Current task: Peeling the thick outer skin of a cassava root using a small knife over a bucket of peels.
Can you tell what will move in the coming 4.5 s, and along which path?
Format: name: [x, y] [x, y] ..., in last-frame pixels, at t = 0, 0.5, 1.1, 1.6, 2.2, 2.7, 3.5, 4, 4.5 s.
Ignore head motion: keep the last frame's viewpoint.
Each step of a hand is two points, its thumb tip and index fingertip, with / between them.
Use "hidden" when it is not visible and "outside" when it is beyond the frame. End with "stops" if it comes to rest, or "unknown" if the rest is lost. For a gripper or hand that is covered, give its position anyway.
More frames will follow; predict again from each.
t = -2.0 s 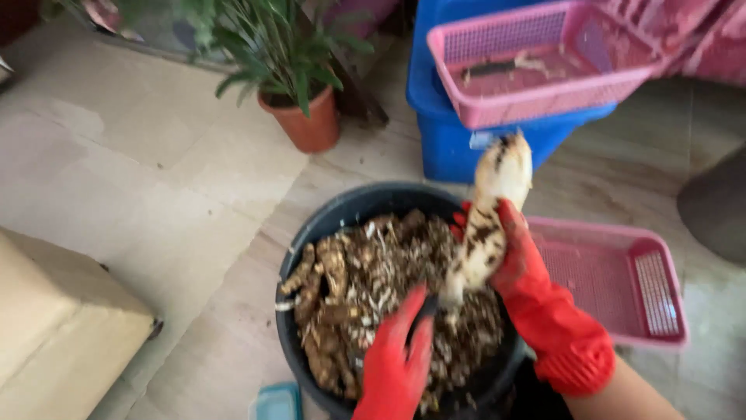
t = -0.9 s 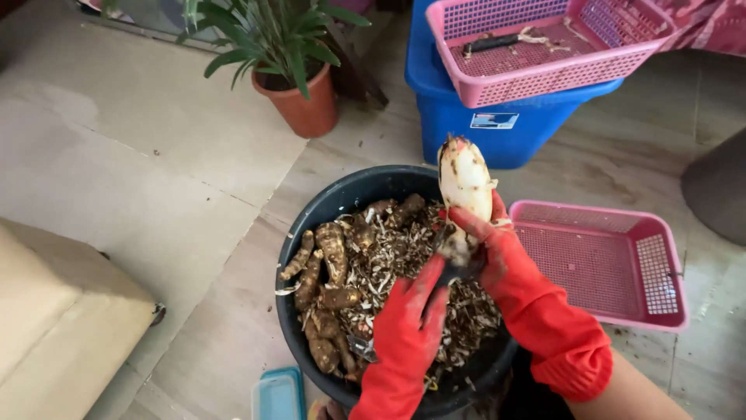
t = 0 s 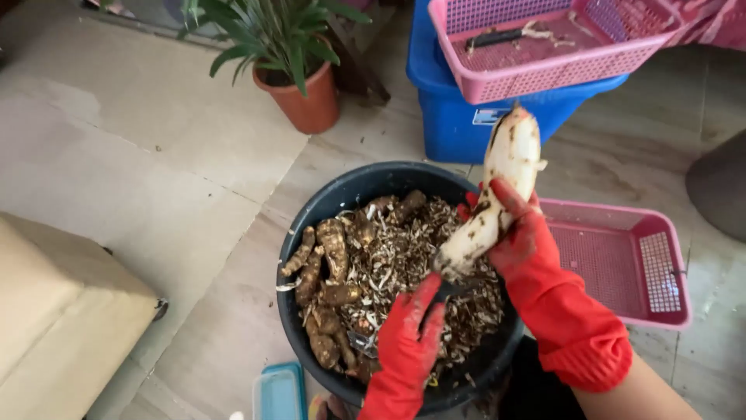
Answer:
peeled cassava root: [495, 201] [502, 205] [505, 200] [514, 200] [500, 200] [509, 193] [503, 193] [515, 184] [515, 191]
black Y-shaped peeler: [444, 289] [426, 299] [435, 297] [397, 301] [413, 272] [445, 249] [423, 292] [419, 301] [446, 251]
left hand: [439, 308]/[432, 279] [420, 319]/[412, 290] [431, 315]/[424, 286] [410, 311]/[399, 302] [430, 287]/[455, 293] [455, 269]/[428, 227] [428, 309]/[411, 276] [423, 315]/[412, 287] [450, 268]/[445, 232]
right hand: [495, 186]/[507, 173] [507, 178]/[504, 180] [508, 176]/[533, 166] [519, 172]/[541, 178] [525, 185]/[489, 157] [507, 187]/[499, 156] [486, 192]/[498, 156] [502, 182]/[510, 149] [499, 213]/[491, 159]

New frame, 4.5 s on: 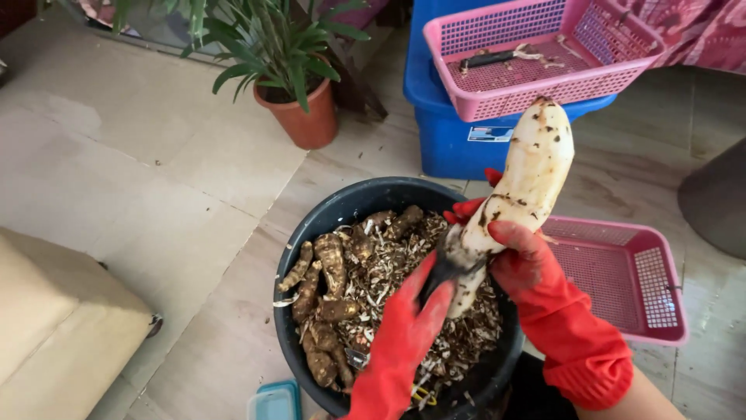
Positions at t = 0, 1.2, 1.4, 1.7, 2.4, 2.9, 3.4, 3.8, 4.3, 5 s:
peeled cassava root: [509, 208] [529, 200] [521, 201] [525, 208] [526, 213] [500, 221] [498, 224] [474, 226] [477, 237] [481, 239]
black Y-shaped peeler: [444, 267] [432, 331] [411, 293] [447, 290] [454, 252] [422, 260] [431, 283] [456, 276] [446, 266] [415, 271]
left hand: [448, 284]/[442, 248] [436, 345]/[427, 314] [416, 303]/[405, 278] [450, 309]/[445, 273] [458, 271]/[452, 238] [425, 280]/[414, 247] [435, 299]/[422, 269] [460, 297]/[440, 257] [456, 282]/[435, 249] [419, 286]/[405, 259]
right hand: [494, 229]/[486, 177] [520, 208]/[521, 160] [514, 215]/[505, 167] [536, 214]/[510, 171] [548, 219]/[503, 183] [525, 210]/[472, 190] [539, 194]/[477, 181] [508, 199]/[458, 199] [510, 200]/[457, 188] [517, 196]/[455, 194]

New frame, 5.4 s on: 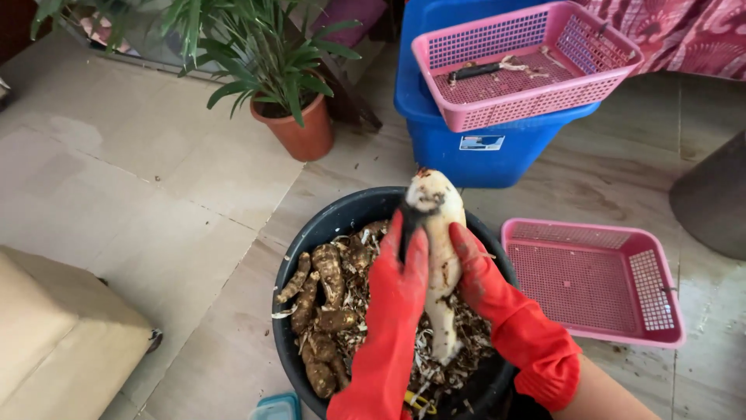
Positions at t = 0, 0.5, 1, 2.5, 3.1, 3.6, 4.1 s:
peeled cassava root: [442, 259] [446, 255] [462, 238] [475, 230] [491, 219] [497, 217] [504, 218]
black Y-shaped peeler: [411, 219] [431, 241] [439, 272] [421, 267] [424, 292] [426, 299] [427, 310]
left hand: [420, 229]/[401, 212] [435, 257]/[420, 227] [444, 292]/[425, 254] [424, 282]/[421, 256] [428, 314]/[421, 283] [434, 318]/[418, 284] [433, 324]/[414, 295]
right hand: [441, 226]/[422, 227] [458, 215]/[429, 215] [479, 208]/[456, 207] [476, 215]/[468, 188] [495, 205]/[495, 173] [486, 202]/[497, 183] [493, 198]/[507, 188]

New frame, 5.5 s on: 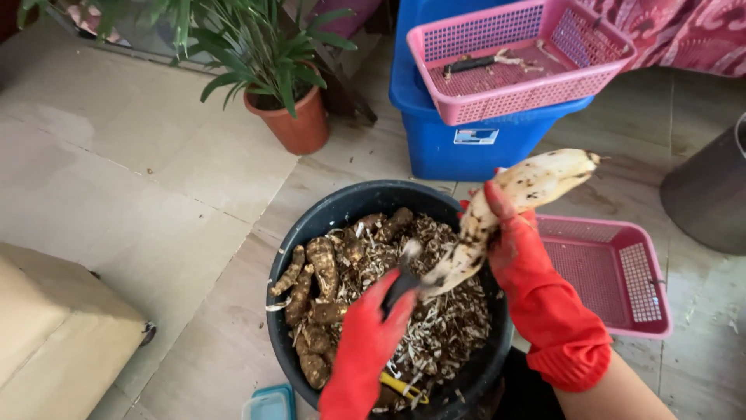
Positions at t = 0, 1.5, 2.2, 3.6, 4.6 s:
black Y-shaped peeler: [404, 281] [416, 281] [411, 289] [425, 274] [419, 285]
left hand: [411, 297]/[409, 276] [416, 293]/[408, 276] [414, 301]/[405, 284] [431, 289]/[416, 255] [426, 300]/[412, 266]
right hand: [490, 187]/[496, 171] [479, 196]/[474, 180] [476, 197]/[478, 177] [465, 203]/[475, 196] [460, 202]/[486, 185]

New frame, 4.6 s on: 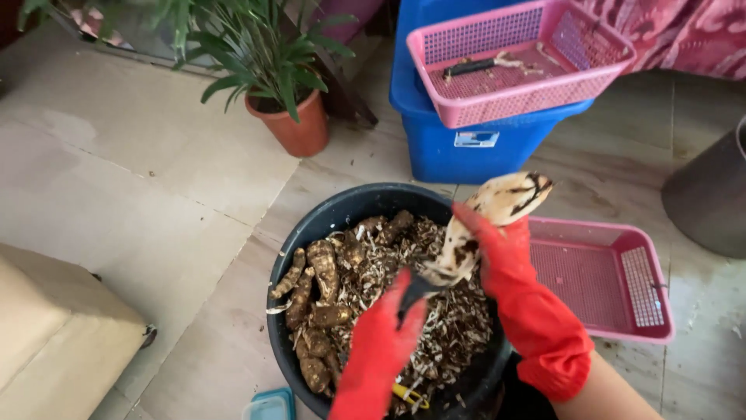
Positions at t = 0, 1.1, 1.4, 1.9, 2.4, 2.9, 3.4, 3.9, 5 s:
peeled cassava root: [476, 222] [500, 216] [512, 223] [491, 229] [484, 236] [481, 236] [483, 225] [472, 225] [456, 243]
black Y-shaped peeler: [417, 288] [395, 314] [406, 353] [412, 356] stops
yellow-handled peeling knife: [397, 390] [397, 390] [397, 390] [397, 390] [355, 386] [334, 391] [284, 407] [280, 328] [359, 286]
left hand: [424, 303]/[410, 270] [403, 326]/[391, 298] [399, 357]/[384, 336] [406, 372]/[392, 370] [402, 387]/[394, 387] [400, 369]/[386, 376] [341, 303]/[329, 273] [321, 276]/[342, 269] [407, 290]/[354, 233]
right hand: [457, 206]/[484, 188] [497, 196]/[518, 178] [522, 192]/[525, 193] [501, 207]/[491, 216] [489, 212]/[496, 216] [484, 215]/[489, 218] [485, 196]/[478, 209] [479, 196]/[466, 198] [460, 213]/[451, 221]

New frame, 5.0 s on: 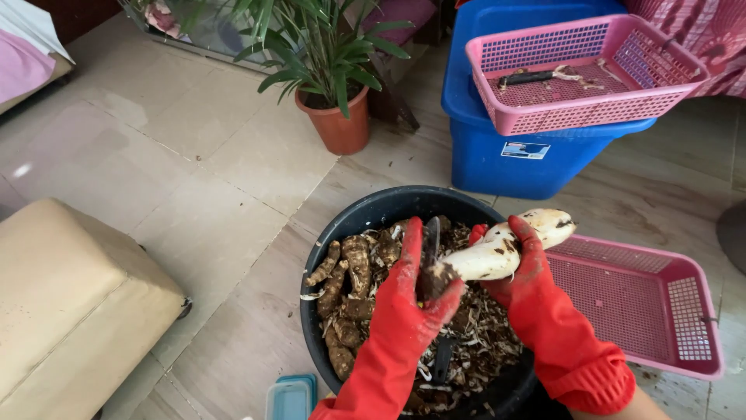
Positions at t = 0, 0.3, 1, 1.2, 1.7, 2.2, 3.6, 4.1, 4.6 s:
peeled cassava root: [501, 249] [506, 248] [521, 241] [534, 235] [537, 237] [536, 240] [499, 232] [499, 251] [490, 260]
yellow-handled peeling knife: [429, 271] [416, 254] [415, 275] [415, 277] [422, 272] [423, 270] [376, 268] [473, 317] [491, 306]
left hand: [461, 285]/[413, 224] [429, 259]/[406, 215] [450, 287]/[409, 221] [444, 286]/[408, 222] [423, 280]/[414, 231] [437, 274]/[417, 232] [390, 265]/[355, 249] [452, 324]/[463, 297] [464, 315]/[460, 294]
right hand: [509, 219]/[498, 227] [517, 219]/[499, 226] [531, 209]/[518, 213] [543, 207]/[546, 199] [547, 211]/[547, 213] [548, 215]/[530, 218] [549, 200]/[497, 201] [521, 207]/[469, 215] [505, 213]/[457, 223]

